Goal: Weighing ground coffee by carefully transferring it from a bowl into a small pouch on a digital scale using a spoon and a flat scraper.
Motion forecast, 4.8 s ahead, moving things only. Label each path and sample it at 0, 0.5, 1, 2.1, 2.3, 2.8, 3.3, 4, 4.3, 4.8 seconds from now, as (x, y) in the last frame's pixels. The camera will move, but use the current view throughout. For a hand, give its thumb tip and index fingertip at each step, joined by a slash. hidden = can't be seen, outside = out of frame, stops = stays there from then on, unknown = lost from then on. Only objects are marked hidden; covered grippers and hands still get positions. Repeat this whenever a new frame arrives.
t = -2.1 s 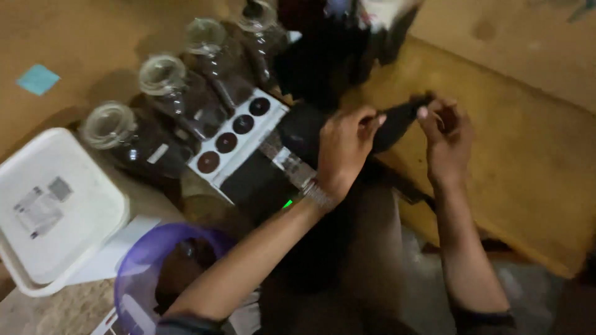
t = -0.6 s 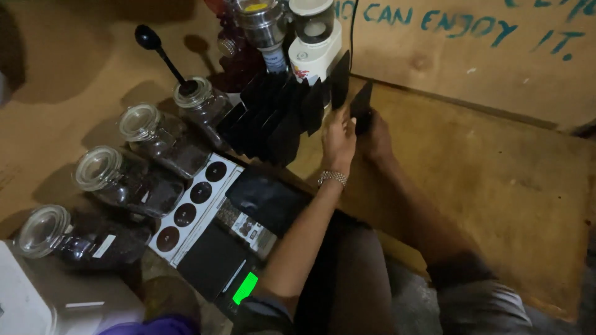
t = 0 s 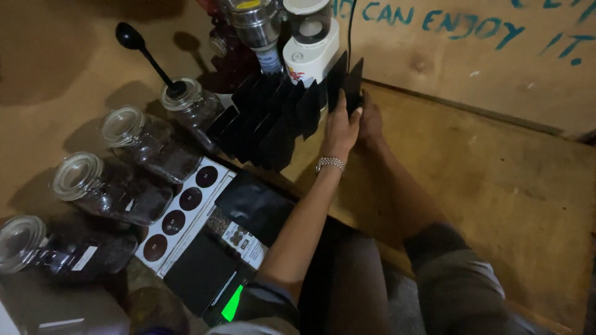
black pouch: (255, 207) (255, 207) (255, 207) (240, 214) (211, 246) (179, 260) (183, 263) (186, 265) (199, 246) (176, 268)
left hand: (361, 114)/(342, 93) (359, 122)/(341, 114) (288, 180)/(286, 165) (200, 276)/(203, 262) (211, 283)/(196, 310) (180, 294)/(182, 302) (182, 296)/outside (196, 297)/(193, 323) (166, 308)/(151, 312) (175, 317)/(149, 300)
right hand: (356, 112)/(362, 90) (350, 111)/(361, 84) (345, 132)/(372, 102) (232, 262)/(255, 204) (201, 305)/(217, 234) (216, 273)/(221, 257) (220, 275)/(222, 262) (226, 282)/(227, 289) (224, 277)/(224, 271) (173, 315)/(172, 313)

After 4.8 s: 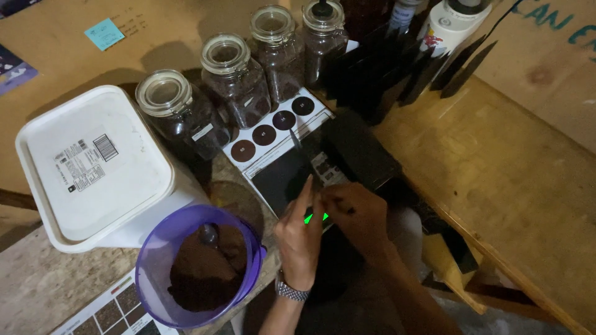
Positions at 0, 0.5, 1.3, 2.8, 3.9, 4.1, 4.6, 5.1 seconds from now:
black pouch: (307, 167) (297, 176) (288, 180) (354, 182) (348, 185) (355, 171) (212, 212) (81, 270)
left hand: (318, 202)/(309, 179) (311, 202)/(303, 181) (318, 184)/(272, 180) (312, 200)/(298, 197) (304, 205)/(306, 208) (296, 208)/(279, 185) (258, 224)/(235, 195) (152, 257)/(109, 243)
right hand: (324, 199)/(323, 197) (328, 197)/(328, 195) (328, 204)/(331, 203) (395, 155)/(395, 164) (392, 164)/(391, 175) (404, 154)/(401, 166) (285, 243)/(267, 221) (227, 254)/(216, 252)

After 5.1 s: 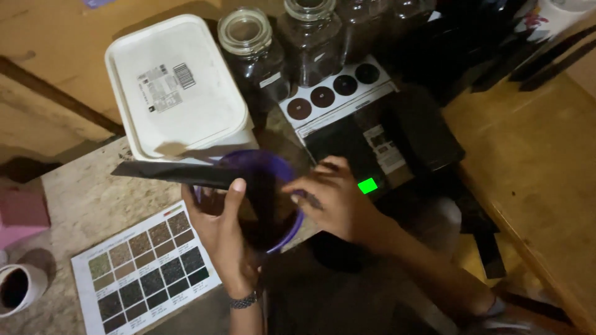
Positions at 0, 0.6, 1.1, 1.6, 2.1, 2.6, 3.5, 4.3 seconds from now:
black pouch: (182, 174) (162, 200) (160, 201) (163, 202) (162, 201) (160, 202) (153, 206) (183, 216)
metal spoon: hidden hidden hidden (238, 192) (246, 180) (249, 181) (257, 198) (274, 181)
left hand: (239, 178)/(195, 159) (220, 198)/(157, 195) (216, 203)/(159, 196) (218, 208)/(163, 199) (217, 208)/(165, 199) (216, 210)/(163, 201) (200, 213)/(160, 203) (213, 210)/(193, 203)
right hand: (294, 196)/(285, 192) (257, 199)/(263, 202) (253, 200)/(266, 193) (237, 193)/(237, 186) (237, 184)/(234, 177) (258, 178)/(256, 173) (261, 191)/(265, 185) (301, 165)/(304, 154)

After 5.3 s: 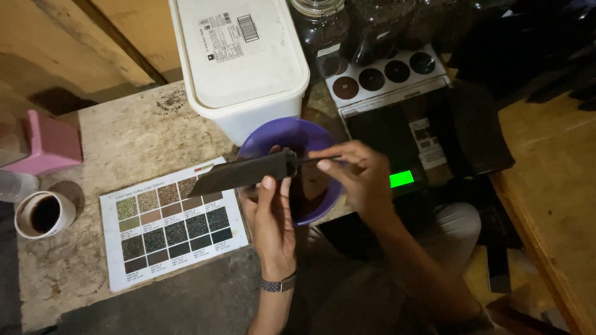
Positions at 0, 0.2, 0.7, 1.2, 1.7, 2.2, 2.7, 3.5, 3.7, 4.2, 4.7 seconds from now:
black pouch: (244, 173) (233, 177) (226, 179) (225, 179) (226, 178) (239, 177) (253, 175) (217, 180) (217, 181) (218, 179) (239, 175)
metal spoon: (307, 160) (323, 154) (324, 167) (314, 184) (332, 161) (338, 149) (310, 159) (306, 179) (301, 183) (330, 167) (334, 154)
left hand: (272, 173)/(256, 164) (264, 173)/(248, 166) (258, 183)/(223, 164) (257, 182)/(223, 162) (258, 179)/(224, 163) (271, 174)/(244, 161) (287, 172)/(261, 158) (244, 180)/(219, 166) (242, 181)/(221, 168) (246, 181)/(222, 163) (266, 173)/(248, 165)
right hand: (315, 162)/(318, 150) (347, 149)/(357, 133) (329, 158)/(332, 151) (326, 173)/(326, 163) (357, 146)/(362, 135) (368, 131)/(381, 119) (314, 160)/(320, 148) (316, 174)/(314, 168) (306, 183)/(305, 178) (354, 156)/(356, 147) (365, 141)/(379, 130)

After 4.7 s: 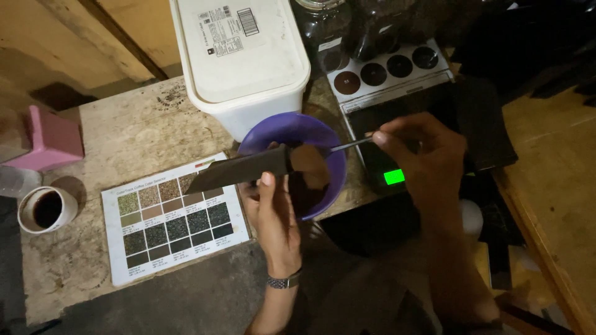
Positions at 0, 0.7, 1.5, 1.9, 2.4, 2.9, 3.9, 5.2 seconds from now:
black pouch: (239, 169) (249, 169) (292, 171) (282, 171) (271, 174) (266, 176) (352, 114) (416, 109)
metal spoon: (335, 149) (330, 149) (333, 156) (327, 159) (315, 175) (321, 169) (333, 157) (333, 157)
left hand: (267, 168)/(249, 160) (263, 172)/(258, 161) (256, 180)/(302, 160) (245, 175)/(298, 157) (228, 178)/(286, 159) (225, 179)/(280, 163) (272, 165)/(267, 140) (306, 163)/(282, 142)
right hand: (367, 136)/(381, 125) (362, 145)/(376, 139) (335, 158)/(339, 145) (333, 158)/(337, 151) (315, 166)/(312, 160) (316, 170)/(311, 159) (402, 117)/(411, 107) (462, 105)/(468, 98)

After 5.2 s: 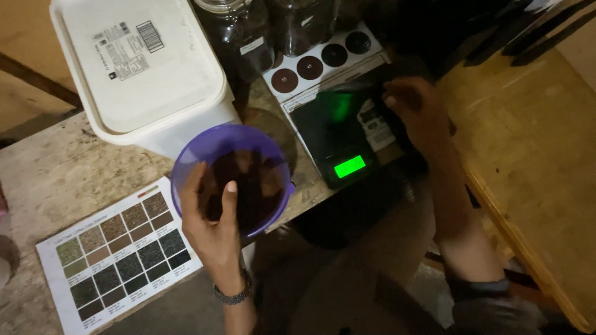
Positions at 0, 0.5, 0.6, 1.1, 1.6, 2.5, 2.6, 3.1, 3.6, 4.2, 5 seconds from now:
black pouch: (346, 100) (347, 101) (347, 101) (347, 101) (348, 102) (322, 108) (306, 117) (214, 185) (143, 201) (135, 207) (142, 204)
metal spoon: (272, 167) (272, 167) (272, 167) (272, 167) (272, 167) (272, 167) (272, 167) (265, 171) (259, 174) (236, 177) (241, 169)
left hand: (232, 181)/(202, 164) (241, 178)/(217, 164) (243, 177)/(217, 163) (246, 174)/(220, 162) (244, 179)/(217, 165) (240, 199)/(240, 178) (242, 200)/(270, 181) (143, 227)/(222, 163) (129, 219)/(141, 187) (118, 237)/(123, 191) (146, 205)/(133, 194)
right hand: (385, 91)/(391, 82) (405, 124)/(438, 81) (401, 129)/(437, 82) (405, 136)/(450, 80) (398, 110)/(402, 93) (364, 95)/(367, 94) (358, 106)/(356, 106) (255, 177)/(254, 180) (268, 181)/(266, 174) (245, 175)/(248, 178) (263, 158)/(259, 147)

